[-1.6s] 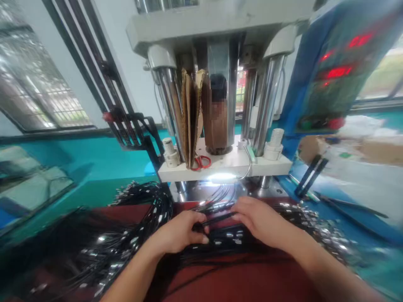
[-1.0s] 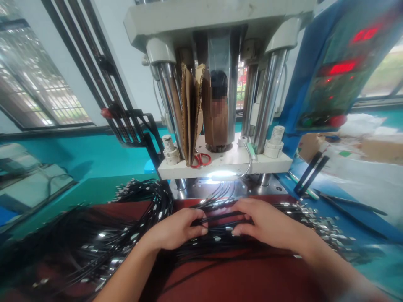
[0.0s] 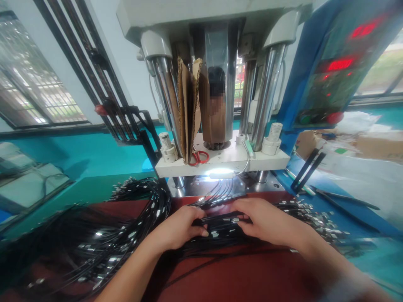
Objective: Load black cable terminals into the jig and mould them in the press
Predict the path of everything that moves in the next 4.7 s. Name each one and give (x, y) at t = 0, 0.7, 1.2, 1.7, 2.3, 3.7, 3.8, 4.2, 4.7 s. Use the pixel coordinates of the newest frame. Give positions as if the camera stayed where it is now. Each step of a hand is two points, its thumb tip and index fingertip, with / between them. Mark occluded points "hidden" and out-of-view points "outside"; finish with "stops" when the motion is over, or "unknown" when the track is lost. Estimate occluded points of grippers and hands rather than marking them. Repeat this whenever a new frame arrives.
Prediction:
bunch of black cables with metal terminals: (220, 221) (211, 208) (226, 216) (209, 206) (192, 170) (213, 177) (212, 177) (214, 179) (220, 187)
left hand: (208, 234)/(204, 232) (196, 217)/(193, 224) (210, 244)/(212, 239) unknown
right hand: (243, 222)/(238, 221) (238, 218)/(233, 199) (293, 197)/(292, 205) outside (205, 96)/(203, 106) (205, 131)/(202, 129) (205, 132)/(206, 132) (207, 147)/(211, 139) (236, 128)/(235, 133)

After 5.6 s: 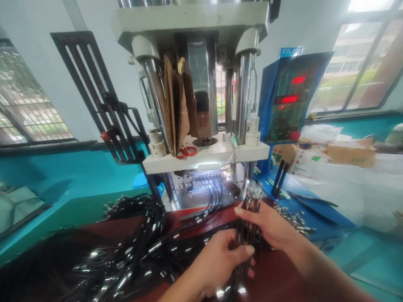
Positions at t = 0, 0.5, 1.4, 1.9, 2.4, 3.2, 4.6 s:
bunch of black cables with metal terminals: (246, 235) (238, 239) (231, 260) (230, 268) (224, 270) (232, 284) (232, 293)
metal jig bar: (194, 214) (194, 214) (202, 214) (235, 211) (260, 233) (244, 232) (245, 231)
left hand: (254, 248)/(252, 252) (253, 262)/(258, 273) (239, 262)/(237, 252) (238, 266)/(234, 260) (240, 265)/(235, 266) (252, 273)/(247, 291) (247, 275)/(250, 290)
right hand: (240, 211)/(241, 213) (225, 238)/(225, 233) (224, 211)/(223, 207) (247, 214)/(240, 210) (272, 261)/(269, 259) (258, 243)/(245, 240) (258, 246)/(247, 240)

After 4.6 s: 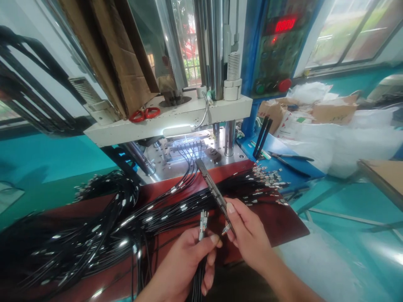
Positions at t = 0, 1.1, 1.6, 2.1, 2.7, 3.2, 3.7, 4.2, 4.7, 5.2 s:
bunch of black cables with metal terminals: (201, 252) (207, 253) (211, 251) (206, 239) (199, 238) (204, 241) (207, 241) (208, 240) (203, 244) (204, 246)
metal jig bar: (217, 195) (216, 196) (215, 197) (225, 202) (223, 199) (222, 200) (218, 202) (215, 201) (225, 204) (222, 207)
left hand: (217, 234)/(219, 245) (225, 229)/(231, 235) (230, 234)/(234, 243) (212, 231)/(212, 219) (212, 224)/(209, 226) (214, 218)/(215, 225) (225, 221)/(221, 229) (227, 219)/(225, 228) (208, 223)/(212, 216) (215, 224)/(210, 223)
right hand: (229, 208)/(219, 203) (228, 206)/(218, 202) (227, 209)/(218, 202) (237, 208)/(229, 203) (236, 207)/(229, 203) (233, 206)/(225, 205) (231, 207)/(219, 208) (227, 214)/(218, 211) (236, 207)/(229, 207) (233, 208)/(223, 209)

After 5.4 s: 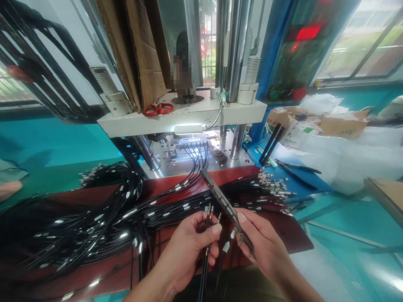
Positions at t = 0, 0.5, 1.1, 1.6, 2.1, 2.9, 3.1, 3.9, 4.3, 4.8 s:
left hand: (222, 226)/(217, 226) (227, 227)/(225, 234) (215, 217)/(217, 220) (219, 231)/(217, 229) (217, 250)/(218, 235) (222, 223)/(215, 213) (223, 223)/(216, 211) (205, 209)/(204, 208) (213, 209)/(209, 215) (216, 213)/(212, 219)

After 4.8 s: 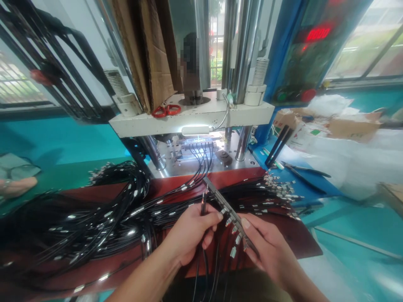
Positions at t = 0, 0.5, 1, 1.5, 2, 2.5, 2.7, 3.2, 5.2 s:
bunch of black cables with metal terminals: (211, 250) (211, 250) (211, 250) (212, 248) (213, 247) (212, 247) (211, 249) (211, 251) (216, 268)
metal jig bar: (230, 214) (231, 213) (231, 213) (230, 213) (232, 212) (236, 213) (234, 213) (231, 213) (222, 229)
left hand: (222, 214)/(218, 220) (223, 213)/(219, 219) (224, 212)/(218, 216) (222, 212)/(217, 216) (217, 203)/(214, 209) (208, 198)/(211, 205) (217, 205)/(213, 212) (218, 205)/(213, 212) unknown
right hand: (241, 220)/(230, 218) (241, 218)/(231, 217) (240, 217)/(232, 218) (240, 217)/(230, 218) (244, 218)/(234, 215) (247, 217)/(239, 215) (246, 217)/(238, 214) (242, 220)/(230, 216) (235, 242)/(229, 250)

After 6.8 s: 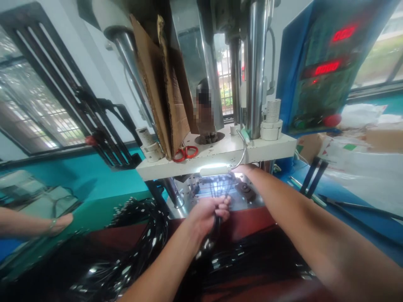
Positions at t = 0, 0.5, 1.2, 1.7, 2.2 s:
metal jig bar: (215, 176) (212, 175) (214, 221) (218, 227) (223, 224)
right hand: (224, 158)/(223, 160) (225, 175)/(228, 177) (231, 223)/(226, 215) (290, 239)/(278, 229) outside

